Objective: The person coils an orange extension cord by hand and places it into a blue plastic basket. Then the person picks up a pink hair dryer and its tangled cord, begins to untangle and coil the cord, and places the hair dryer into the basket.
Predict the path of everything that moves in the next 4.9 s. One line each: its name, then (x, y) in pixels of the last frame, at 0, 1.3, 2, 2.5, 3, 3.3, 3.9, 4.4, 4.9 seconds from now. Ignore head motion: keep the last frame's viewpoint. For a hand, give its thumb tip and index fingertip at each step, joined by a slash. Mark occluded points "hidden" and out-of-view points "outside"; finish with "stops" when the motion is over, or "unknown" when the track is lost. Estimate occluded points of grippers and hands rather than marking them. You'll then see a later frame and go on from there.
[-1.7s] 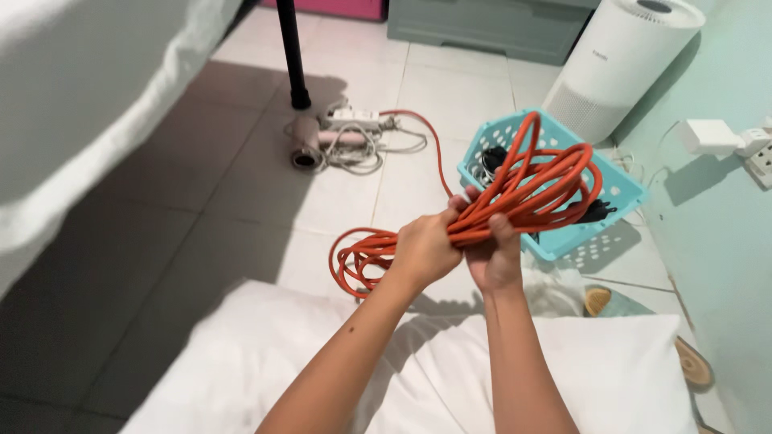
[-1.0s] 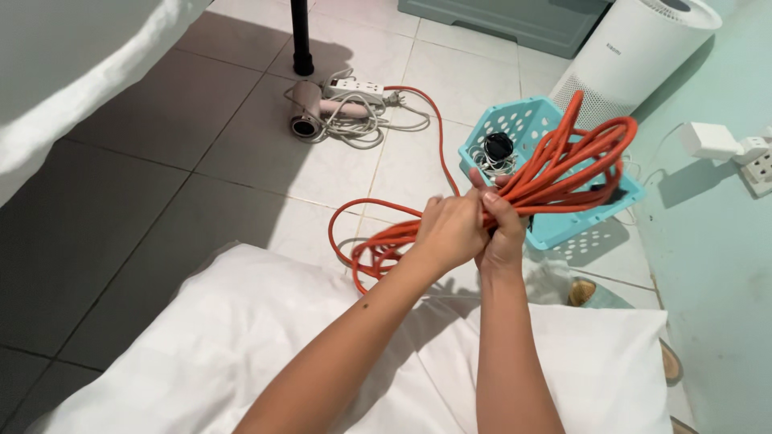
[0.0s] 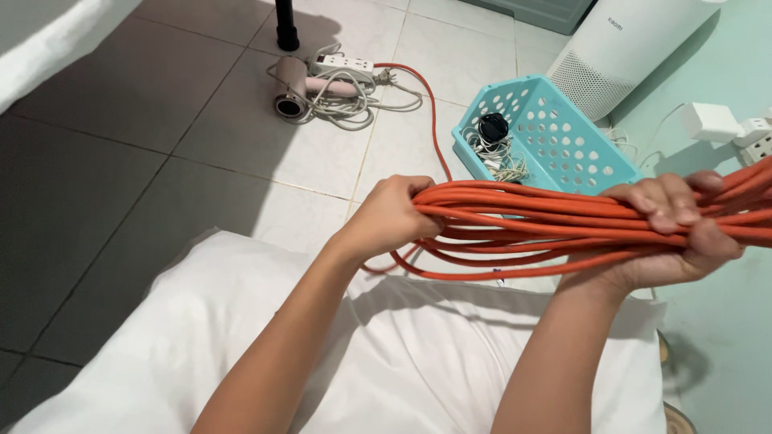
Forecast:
orange extension cord: (591, 222) (472, 233) (473, 231) (513, 214) (531, 213) (530, 206) (532, 221) (519, 213) (508, 218)
left hand: (438, 229)/(440, 213) (409, 257)/(418, 267) (411, 252)/(426, 242) (438, 342)/(451, 264) (449, 332)/(462, 295) (488, 337)/(488, 318) (520, 342)/(499, 290) (475, 304)/(462, 282) (450, 287)/(444, 270)
right hand: (703, 226)/(700, 194) (558, 175)/(536, 156) (518, 177)/(494, 165) (552, 183)/(541, 150) (566, 183)/(555, 148) (549, 181)/(539, 149) (553, 189)/(558, 146) (543, 182)/(550, 139) (546, 176)/(534, 161)

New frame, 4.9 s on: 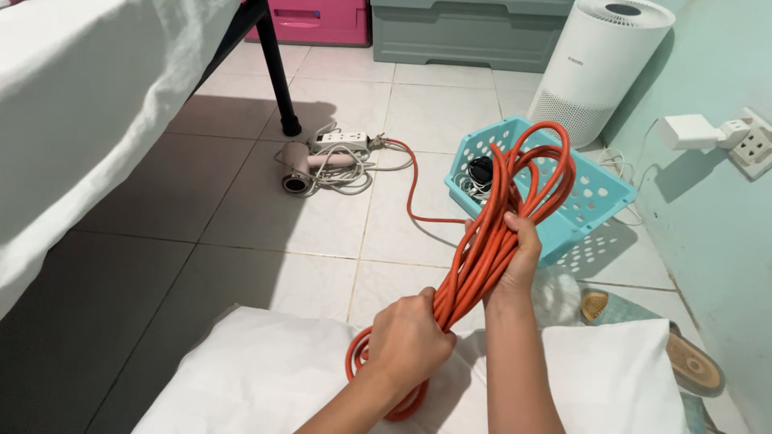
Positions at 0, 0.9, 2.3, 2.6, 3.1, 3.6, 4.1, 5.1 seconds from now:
orange extension cord: (482, 259) (478, 259) (458, 251) (454, 251) (485, 244) (482, 246) (480, 245) (459, 255)
left hand: (439, 333)/(432, 317) (421, 344)/(425, 326) (383, 284)/(378, 276) (390, 293)/(386, 284) (407, 322)/(379, 250) (388, 293)/(382, 278) (379, 277)/(348, 255) (362, 279)/(361, 261)
right hand: (509, 215)/(498, 202) (531, 221)/(483, 189) (474, 244)/(472, 213) (467, 236)/(461, 209) (500, 231)/(497, 214) (500, 228)/(494, 211) (532, 226)/(525, 216) (513, 235)/(502, 234)

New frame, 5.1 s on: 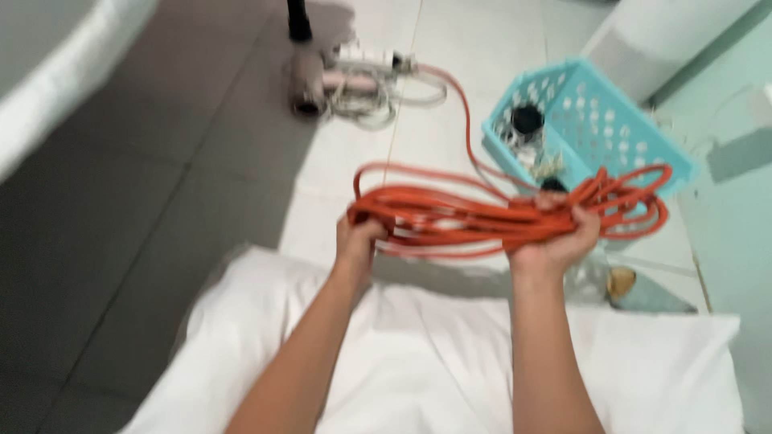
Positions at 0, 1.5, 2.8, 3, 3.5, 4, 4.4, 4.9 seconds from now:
orange extension cord: (507, 221) (396, 193) (400, 204) (404, 208) (410, 206) (508, 197) (530, 210) (506, 216)
left hand: (386, 230)/(386, 209) (417, 216)/(386, 146) (404, 231)/(391, 141) (414, 238)/(394, 146) (440, 224)/(401, 172) (470, 285)/(433, 148) (490, 275)/(484, 243) (483, 267)/(479, 240)
right hand: (581, 208)/(567, 205) (413, 253)/(403, 210) (434, 217)/(449, 181) (430, 211)/(443, 182) (377, 260)/(406, 205) (486, 205)/(502, 164) (534, 200)/(545, 161) (472, 218)/(486, 191)

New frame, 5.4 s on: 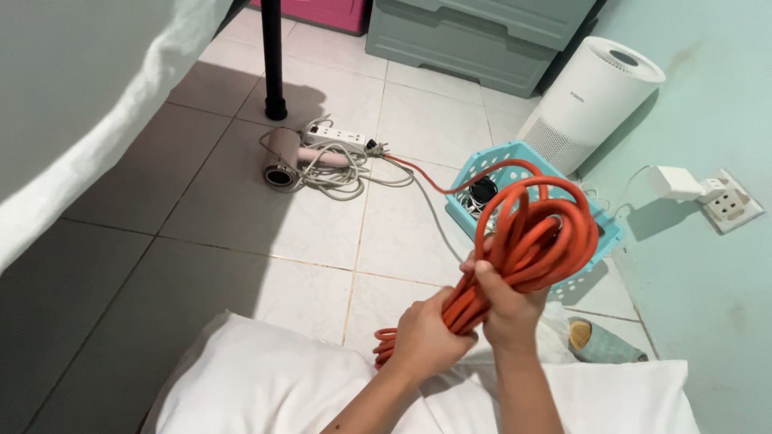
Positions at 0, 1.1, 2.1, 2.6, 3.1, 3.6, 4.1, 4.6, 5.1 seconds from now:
orange extension cord: (501, 268) (491, 206) (472, 171) (506, 201) (478, 240) (396, 257) (370, 260) (366, 267) (366, 265)
left hand: (470, 333)/(461, 310) (472, 316)/(464, 297) (455, 295)/(420, 263) (459, 351)/(456, 290) (436, 336)/(435, 248) (444, 267)/(370, 199) (394, 251)/(368, 214) (382, 263)/(379, 197) (399, 257)/(381, 207)
right hand: (478, 263)/(492, 242) (454, 178)/(477, 166) (419, 127)/(450, 132) (490, 156)/(516, 134) (463, 209)/(479, 198) (376, 289)/(388, 246) (385, 309)/(389, 241) (397, 257)/(399, 227) (407, 241)/(402, 247)

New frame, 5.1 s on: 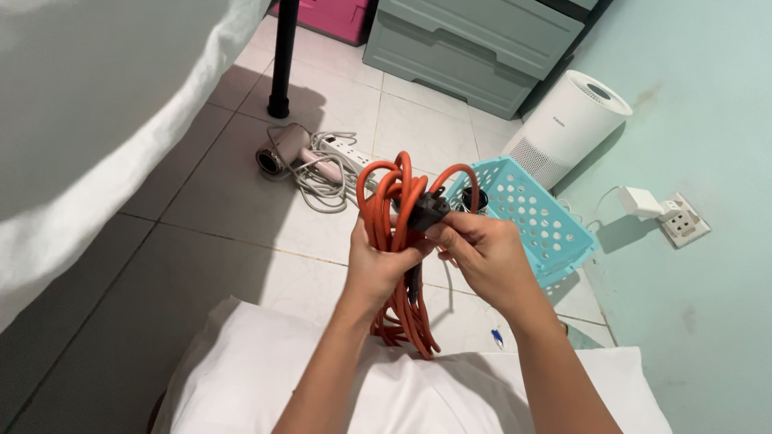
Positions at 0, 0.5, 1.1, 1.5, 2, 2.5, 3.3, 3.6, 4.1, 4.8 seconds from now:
orange extension cord: (398, 247) (387, 248) (370, 248) (383, 258) (387, 257) (377, 254) (372, 240) (384, 238) (386, 231) (384, 247)
left hand: (430, 240)/(414, 197) (410, 240)/(388, 193) (388, 226)/(370, 184) (408, 228)/(397, 189) (414, 249)/(410, 194) (395, 222)/(380, 177) (374, 211)/(381, 200) (369, 213)/(372, 186) (416, 240)/(410, 220) (410, 239)/(405, 232)
right hand: (437, 227)/(429, 234) (478, 201)/(480, 165) (486, 271)/(468, 280) (422, 223)/(411, 188) (443, 183)/(434, 167) (386, 315)/(418, 223) (386, 320)/(382, 278) (388, 304)/(386, 271) (390, 302)/(387, 274) (402, 277)/(419, 195)

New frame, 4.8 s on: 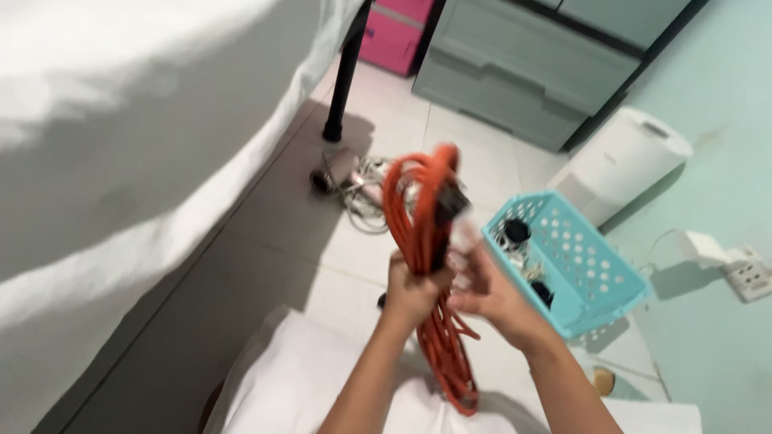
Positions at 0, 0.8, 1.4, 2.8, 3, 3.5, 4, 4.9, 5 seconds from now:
orange extension cord: (428, 271) (470, 267) (462, 267) (467, 272) stops
left hand: (454, 265)/(449, 258) (487, 288)/(480, 272) (473, 286)/(460, 275) (476, 290)/(464, 283) (475, 290)/(464, 281) stops
right hand: (447, 301)/(464, 223) (454, 244)/(522, 183) (438, 244)/(462, 220) (446, 250)/(460, 251) stops

